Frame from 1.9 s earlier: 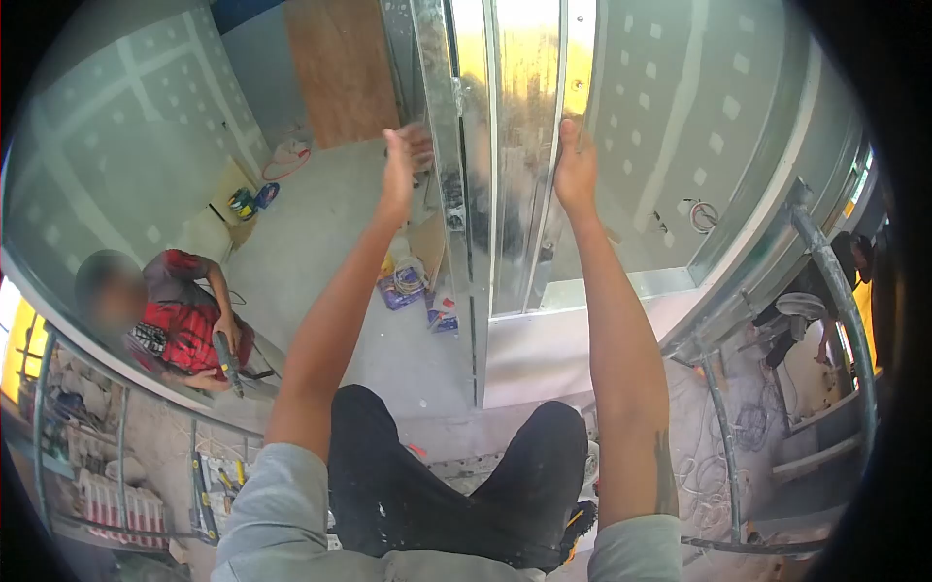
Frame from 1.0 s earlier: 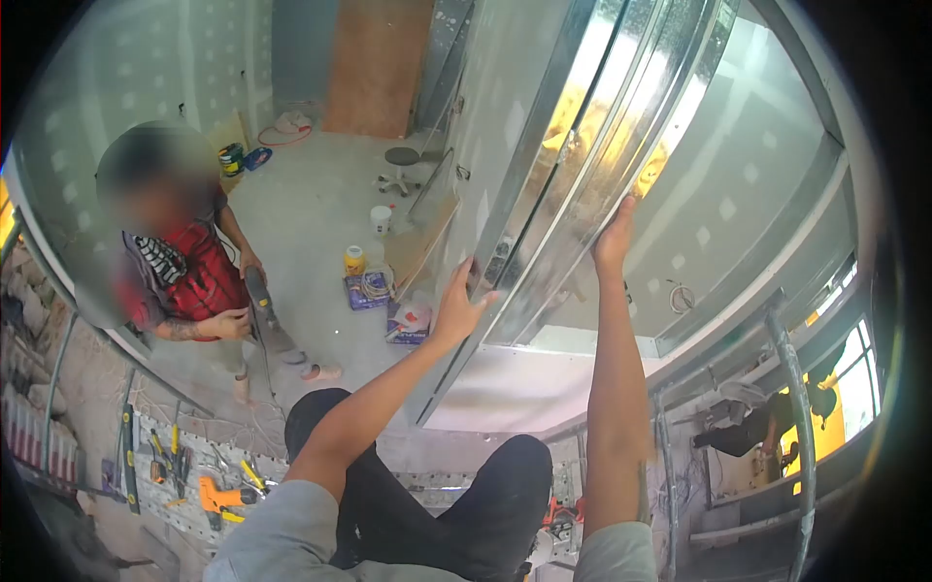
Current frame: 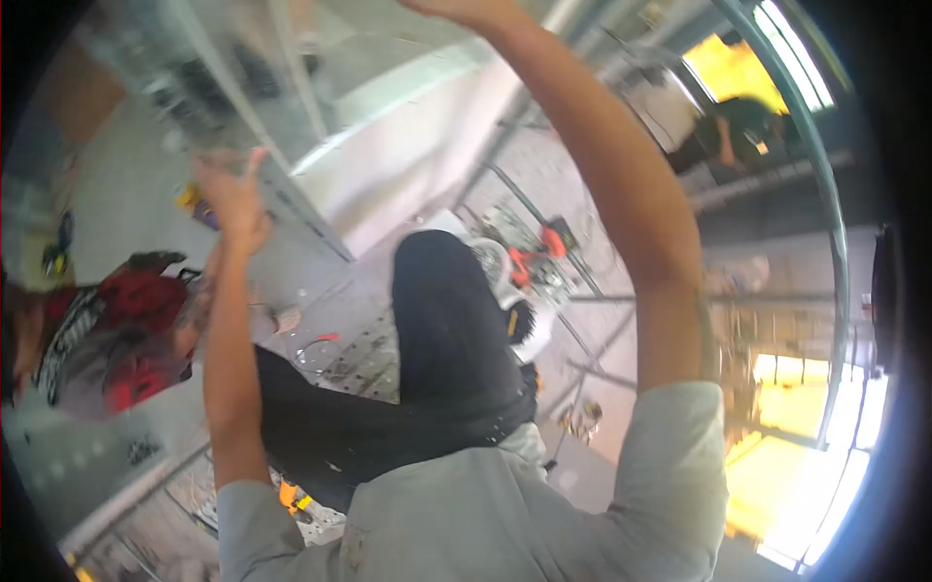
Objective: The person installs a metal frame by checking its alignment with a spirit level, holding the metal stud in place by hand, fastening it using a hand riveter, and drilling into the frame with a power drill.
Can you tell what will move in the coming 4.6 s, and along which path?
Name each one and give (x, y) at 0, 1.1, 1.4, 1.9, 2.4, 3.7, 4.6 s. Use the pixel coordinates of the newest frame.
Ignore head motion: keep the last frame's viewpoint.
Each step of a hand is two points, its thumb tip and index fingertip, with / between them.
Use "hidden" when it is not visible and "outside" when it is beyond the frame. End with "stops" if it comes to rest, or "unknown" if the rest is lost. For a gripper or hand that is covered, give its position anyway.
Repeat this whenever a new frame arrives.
combination square with spirit level: hidden (544, 276) (554, 284) (561, 293) (565, 308) (522, 276) (237, 171)
left hand: (261, 154)/(216, 147) (255, 152)/(219, 157) (257, 155)/(226, 160) (261, 153)/(224, 160) (251, 158)/(204, 148) (140, 197)/(181, 155) (216, 186)/(203, 174)
right hand: outside (541, 306)/(551, 289) (551, 312)/(559, 296) (562, 323)/(564, 306) (564, 327)/(569, 319) (533, 318)/(539, 289) (232, 191)/(244, 187)

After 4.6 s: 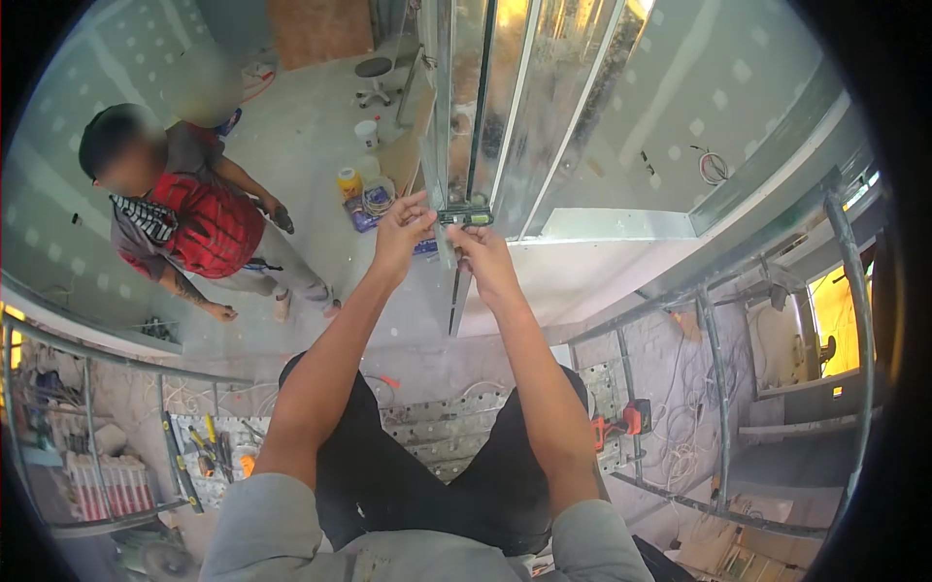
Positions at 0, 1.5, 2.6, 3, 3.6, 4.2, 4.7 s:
right hand: (451, 229)/(456, 232) (492, 214)/(496, 209) (471, 227)/(489, 208) stops

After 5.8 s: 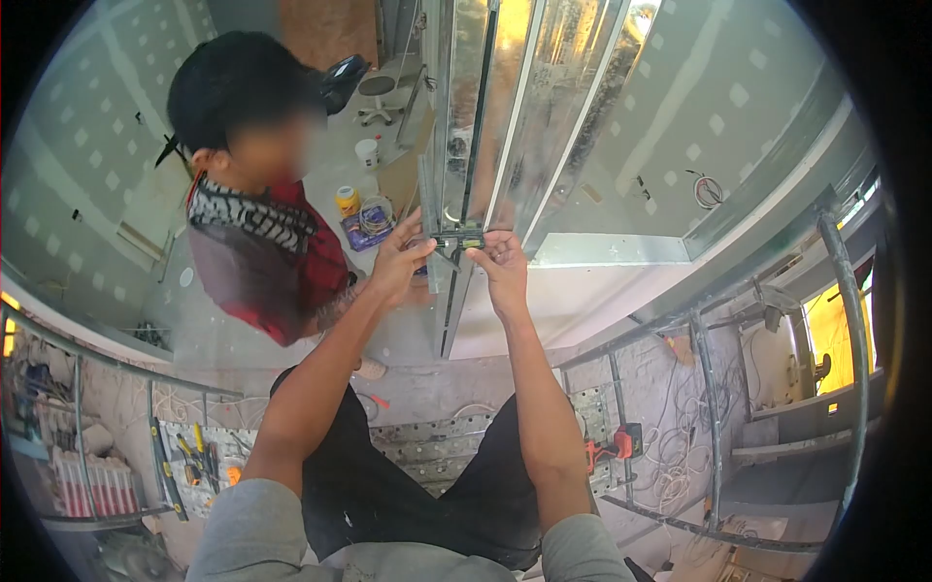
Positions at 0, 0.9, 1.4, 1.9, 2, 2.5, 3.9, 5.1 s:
combination square with spirit level: (453, 237) (454, 238) (453, 239) (452, 241) (450, 238) (451, 274) (606, 458) hidden
left hand: (433, 243)/(423, 212) (434, 241)/(425, 207) (434, 243)/(422, 210) (432, 247)/(418, 214) (432, 248)/(418, 214) (436, 287)/(426, 269) (454, 236)/(445, 222) (471, 242)/(442, 198)
right hand: (470, 250)/(487, 237) (472, 250)/(488, 235) (470, 251)/(487, 235) (468, 251)/(486, 235) (467, 251)/(485, 235) (468, 277)/(480, 255) (612, 471)/(620, 461) (567, 514)/(565, 492)

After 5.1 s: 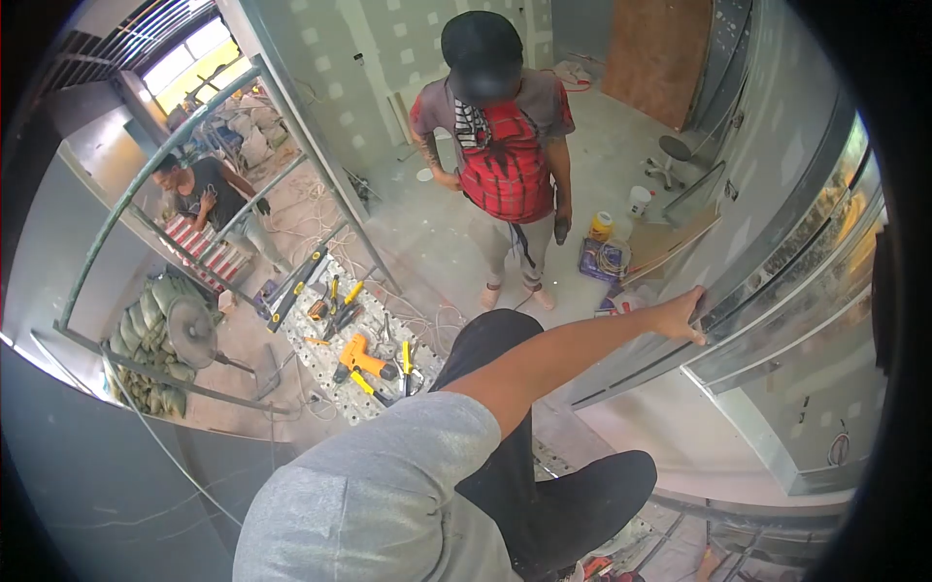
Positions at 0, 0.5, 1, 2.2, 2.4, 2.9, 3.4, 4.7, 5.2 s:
orange and black tape measure: hidden hidden hidden (617, 396) (591, 400) (588, 423) (551, 463) (536, 482) (538, 482)
left hand: (702, 347)/(706, 299) (700, 347)/(704, 297) (703, 347)/(704, 293) (615, 381)/(613, 380) (593, 395)/(588, 382) (674, 338)/(670, 297) (736, 312)/(726, 273) (707, 338)/(712, 280) (708, 336)/(713, 276)
right hand: outside/(558, 578) outside/(543, 581) outside (612, 405)/(638, 386) (582, 413)/(604, 396) (569, 432)/(592, 419) (538, 479)/(560, 457) (526, 494)/(549, 477) (528, 495)/(552, 476)

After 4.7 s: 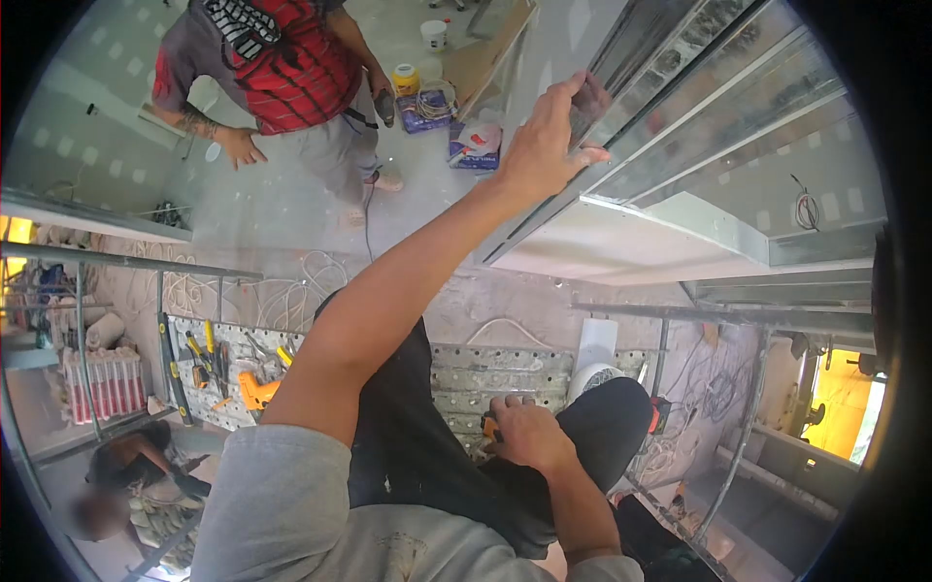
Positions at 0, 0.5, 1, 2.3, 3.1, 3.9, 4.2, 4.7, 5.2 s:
orange and black tape measure: (492, 426) (494, 426) (496, 424) (498, 418) (492, 409) (484, 390) (629, 396) (636, 477) (620, 450)
left hand: (610, 163)/(576, 78) (608, 159)/(575, 72) (608, 157)/(578, 89) (531, 239)/(535, 213) (513, 278)/(498, 254) (373, 121)/(350, 67) (648, 57)/outside (693, 39)/outside (653, 13)/outside
right hand: (491, 446)/(502, 412) (493, 446)/(504, 411) (496, 447)/(506, 409) (497, 443)/(507, 404) (493, 435)/(498, 394) (483, 417)/(486, 375) (605, 417)/(622, 381) (635, 464)/(635, 469) (605, 442)/(629, 451)

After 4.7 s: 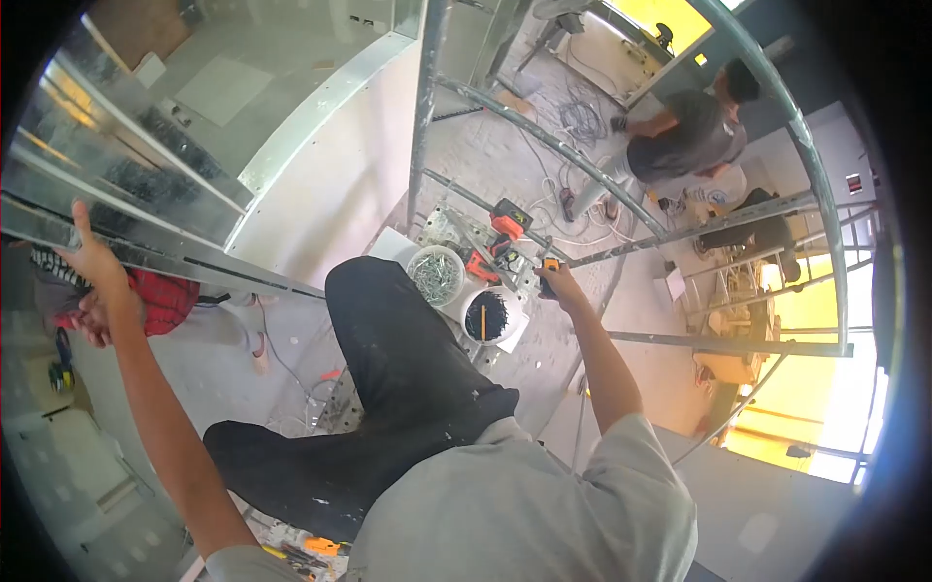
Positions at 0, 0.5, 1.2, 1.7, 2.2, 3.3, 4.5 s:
orange and black tape measure: (550, 271) (528, 267) hidden hidden hidden hidden hidden
left hand: (80, 199)/(58, 211) (75, 208)/(62, 212) (51, 219)/(38, 209) unknown
right hand: (531, 268)/(545, 266) (509, 280)/(536, 258) (455, 223)/(463, 184) (141, 174)/(160, 85) (106, 175)/(151, 73) (114, 169)/(151, 94) (121, 151)/(152, 102)

